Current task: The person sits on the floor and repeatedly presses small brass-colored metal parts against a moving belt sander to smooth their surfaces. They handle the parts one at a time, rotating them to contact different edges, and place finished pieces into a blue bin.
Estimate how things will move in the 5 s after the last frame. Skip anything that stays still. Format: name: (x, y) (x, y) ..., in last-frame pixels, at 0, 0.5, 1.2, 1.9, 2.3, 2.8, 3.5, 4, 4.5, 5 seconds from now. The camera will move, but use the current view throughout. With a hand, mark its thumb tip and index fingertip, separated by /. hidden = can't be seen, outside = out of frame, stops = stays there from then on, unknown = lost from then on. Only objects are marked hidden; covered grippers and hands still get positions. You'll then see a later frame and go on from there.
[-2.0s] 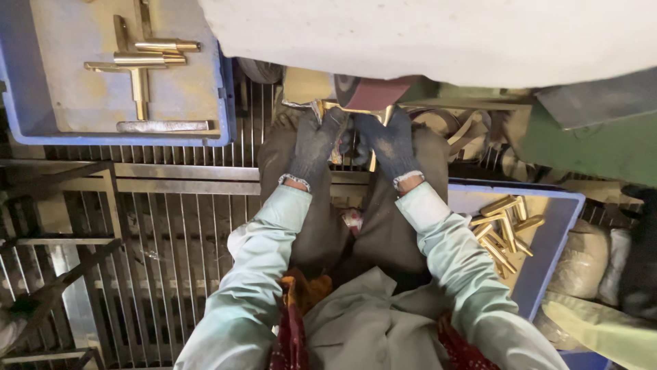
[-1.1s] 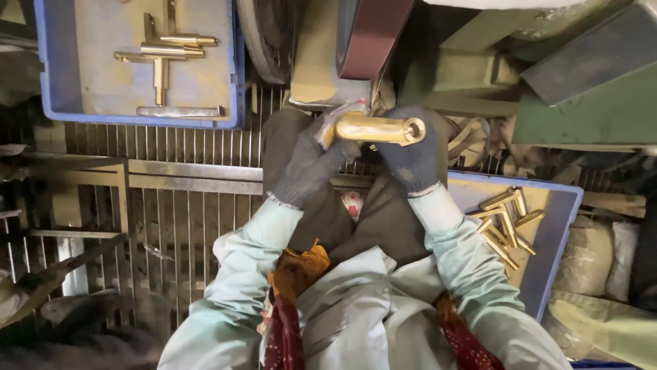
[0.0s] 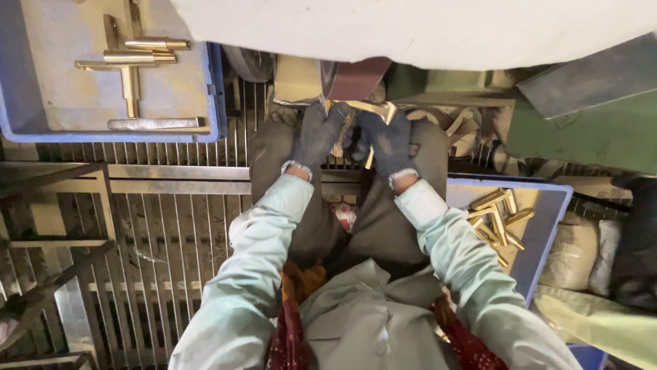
brass L-shaped handle: (373, 108) (376, 101) (362, 95) (359, 98) (353, 102) (356, 98) (368, 139) (346, 96) (345, 86) (367, 89)
yellow-stained cloth pad: (325, 105) (325, 100) (316, 95) (311, 100) (304, 104) (305, 97) (332, 153) (315, 108) (297, 93) (314, 88)
left hand: (347, 104)/(349, 109) (345, 99)/(349, 108) (341, 99)/(342, 103) (337, 102)/(336, 107) (329, 105)/(329, 109) (329, 97)/(329, 103) (358, 172)/(345, 135) (344, 113)/(332, 93) (320, 86)/(318, 76) (326, 80)/(339, 92)
right hand: (363, 113)/(362, 116) (360, 110)/(362, 109) (360, 99)/(360, 104) (355, 101)/(358, 102) (347, 103)/(348, 110) (347, 101)/(349, 105) (366, 130)/(366, 116) (347, 103)/(353, 89) (341, 86)/(343, 81) (347, 91)/(350, 82)

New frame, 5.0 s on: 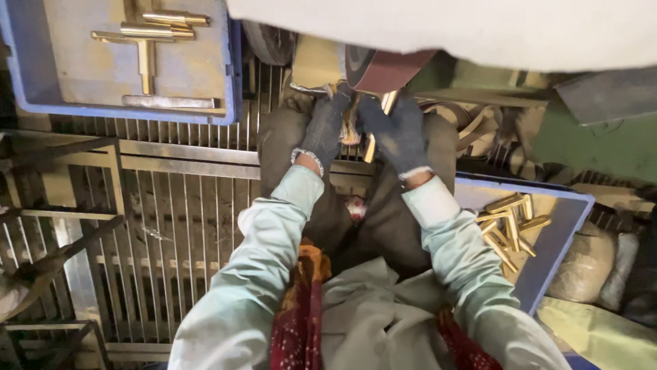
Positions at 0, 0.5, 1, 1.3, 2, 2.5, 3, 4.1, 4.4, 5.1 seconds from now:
brass L-shaped handle: (386, 101) (394, 155) (387, 93) (378, 106) (364, 108) (382, 116) (396, 122) (370, 138) (369, 126) (210, 104)
yellow-stained cloth pad: (333, 95) (350, 152) (340, 96) (329, 95) (312, 97) (322, 98) (348, 111) (359, 98) (353, 99) (213, 107)
left hand: (345, 88)/(356, 100) (365, 174)/(367, 141) (360, 95)/(364, 92) (346, 99)/(348, 95) (332, 93)/(330, 95) (340, 98)/(340, 98) (368, 120)/(373, 122) (362, 104)/(367, 99) (356, 102)/(362, 100) (240, 109)/(233, 94)
right hand: (366, 102)/(370, 92) (440, 175)/(403, 160) (417, 89)/(395, 101) (397, 99)/(386, 93) (397, 87)/(369, 106) (395, 105)/(379, 98) (431, 128)/(400, 130) (356, 164)/(353, 139) (369, 133)/(350, 122) (389, 204)/(393, 186)

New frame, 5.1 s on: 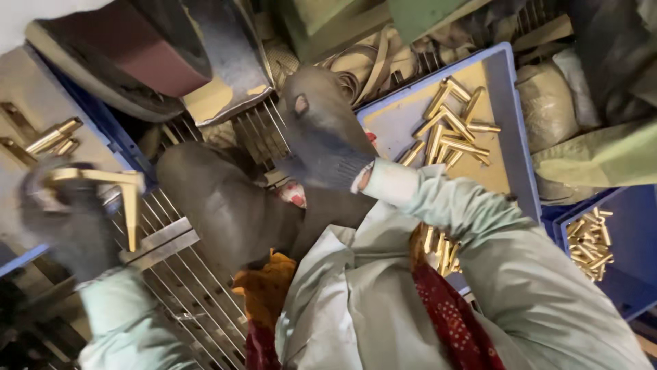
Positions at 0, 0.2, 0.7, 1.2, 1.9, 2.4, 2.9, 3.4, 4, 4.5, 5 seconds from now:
brass L-shaped handle: (113, 180) (57, 195) (66, 186) (44, 171) stops
brass L-shaped handle: (443, 112) (443, 112) (448, 126) (432, 80) (230, 133) (221, 98) (224, 103) (214, 127) (258, 126) (248, 84) (237, 77)
yellow-stained cloth pad: (46, 185) (11, 210) (39, 215) (173, 145) (203, 139) (200, 103) (197, 100) (179, 124) (201, 154) (195, 103) (189, 103)
left hand: (68, 173)/(70, 163) (26, 185)/(35, 175) (53, 199)/(61, 189) (175, 144)/(174, 129) (209, 144)/(226, 125) (203, 95)/(216, 95) (198, 92)/(219, 101) (194, 132)/(203, 115) (230, 164)/(229, 137) (217, 95)/(225, 94) (206, 89)/(216, 96)
right hand: (282, 172)/(276, 155) (339, 104)/(350, 78) (451, 138)/(462, 127) (438, 113)/(453, 93) (263, 114)/(250, 109) (230, 58)/(237, 74) (248, 57)/(241, 68) (246, 120)/(237, 113) (264, 139)/(261, 119) (244, 97)/(243, 100) (219, 86)/(220, 93)

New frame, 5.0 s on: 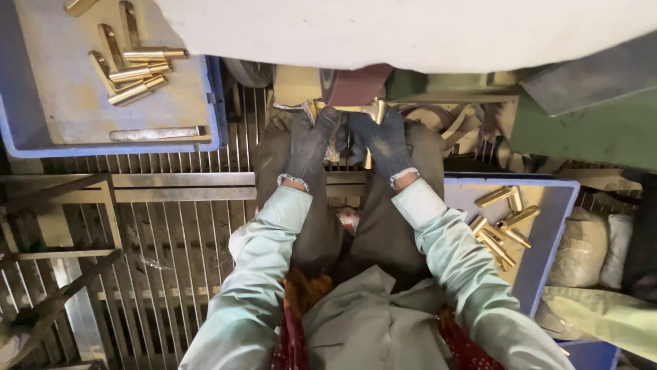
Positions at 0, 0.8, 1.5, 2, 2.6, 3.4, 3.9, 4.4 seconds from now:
brass L-shaped handle: (364, 109) (365, 144) (377, 119) (371, 109) (366, 109) (359, 111) (355, 103) (361, 115)
yellow-stained cloth pad: (312, 110) (313, 153) (333, 112) (322, 108) (318, 109) (311, 114) (302, 108) (301, 115)
left hand: (335, 108)/(335, 114) (341, 171)/(337, 134) (357, 120)/(358, 121) (348, 108)/(347, 107) (343, 109)/(343, 112) (336, 116)/(338, 115) (328, 111)/(330, 113) (325, 115)/(326, 121)
right hand: (353, 114)/(349, 118) (359, 152)/(372, 130) (373, 125)/(373, 123) (362, 112)/(364, 116) (360, 109)/(361, 112) (355, 110)/(358, 108) (346, 108)/(349, 110) (343, 114)/(347, 116)

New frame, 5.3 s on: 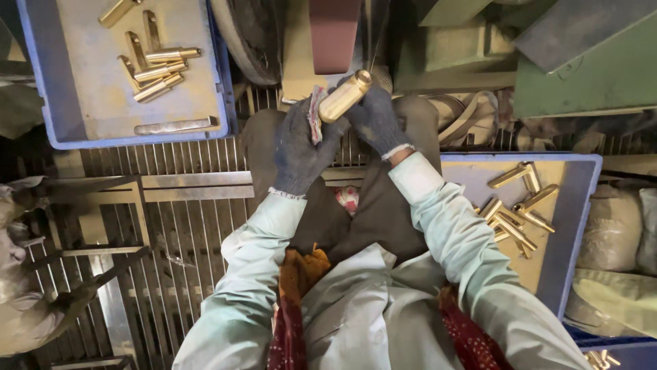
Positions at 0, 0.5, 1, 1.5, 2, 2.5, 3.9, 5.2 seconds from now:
brass L-shaped handle: (345, 98) (333, 83) (341, 81) (362, 80) (363, 150) (375, 107) (349, 88) (356, 146)
yellow-stained cloth pad: (315, 113) (297, 91) (293, 89) (322, 91) (308, 140) (322, 103) (294, 85) (329, 104)
left hand: (343, 122)/(322, 92) (322, 90)/(310, 77) (310, 80)/(314, 82) (325, 77)/(337, 87) (329, 164)/(325, 126) (341, 109)/(347, 98) (313, 80)/(316, 87) (343, 111)/(351, 100)
right hand: (343, 108)/(343, 91) (337, 89)/(333, 75) (331, 79)/(337, 74) (336, 78)/(338, 79) (364, 165)/(376, 130) (404, 89)/(371, 105) (373, 64)/(349, 87) (332, 182)/(331, 142)

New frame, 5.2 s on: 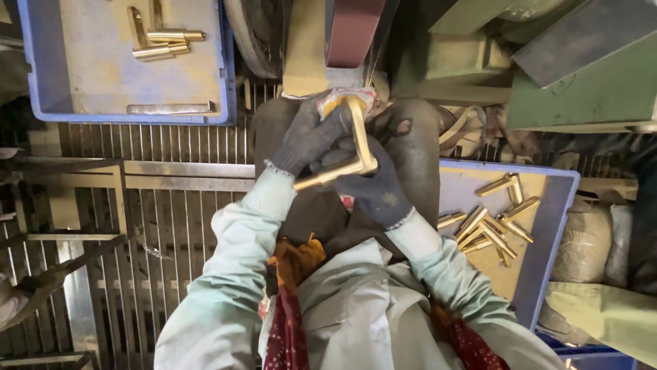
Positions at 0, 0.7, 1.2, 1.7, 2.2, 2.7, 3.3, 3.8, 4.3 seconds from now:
brass L-shaped handle: (362, 146) (354, 111) (350, 134) (155, 85) (159, 9) stops
brass L-shaped handle: (505, 182) (505, 182) (505, 182) (518, 166) (500, 186) (498, 167) (362, 133) (348, 88) (342, 101)
yellow-stained cloth pad: (341, 103) (331, 84) (325, 95) (123, 84) (239, 95) (303, 86) (348, 116) (328, 86) (320, 87)
left hand: (355, 111)/(362, 100) (337, 88)/(341, 88) (331, 104)/(334, 94) (131, 55)/(119, 48) (238, 86)/(241, 83) (316, 101)/(314, 77) (350, 128)/(360, 124) (334, 82)/(339, 88) (332, 82)/(340, 99)
right hand: (339, 180)/(339, 140) (338, 112)/(327, 104) (340, 152)/(336, 132) (492, 170)/(506, 170) (502, 181)/(511, 176) (500, 172)/(517, 155) (395, 136)/(388, 121) (386, 73)/(378, 88) (385, 80)/(376, 85)

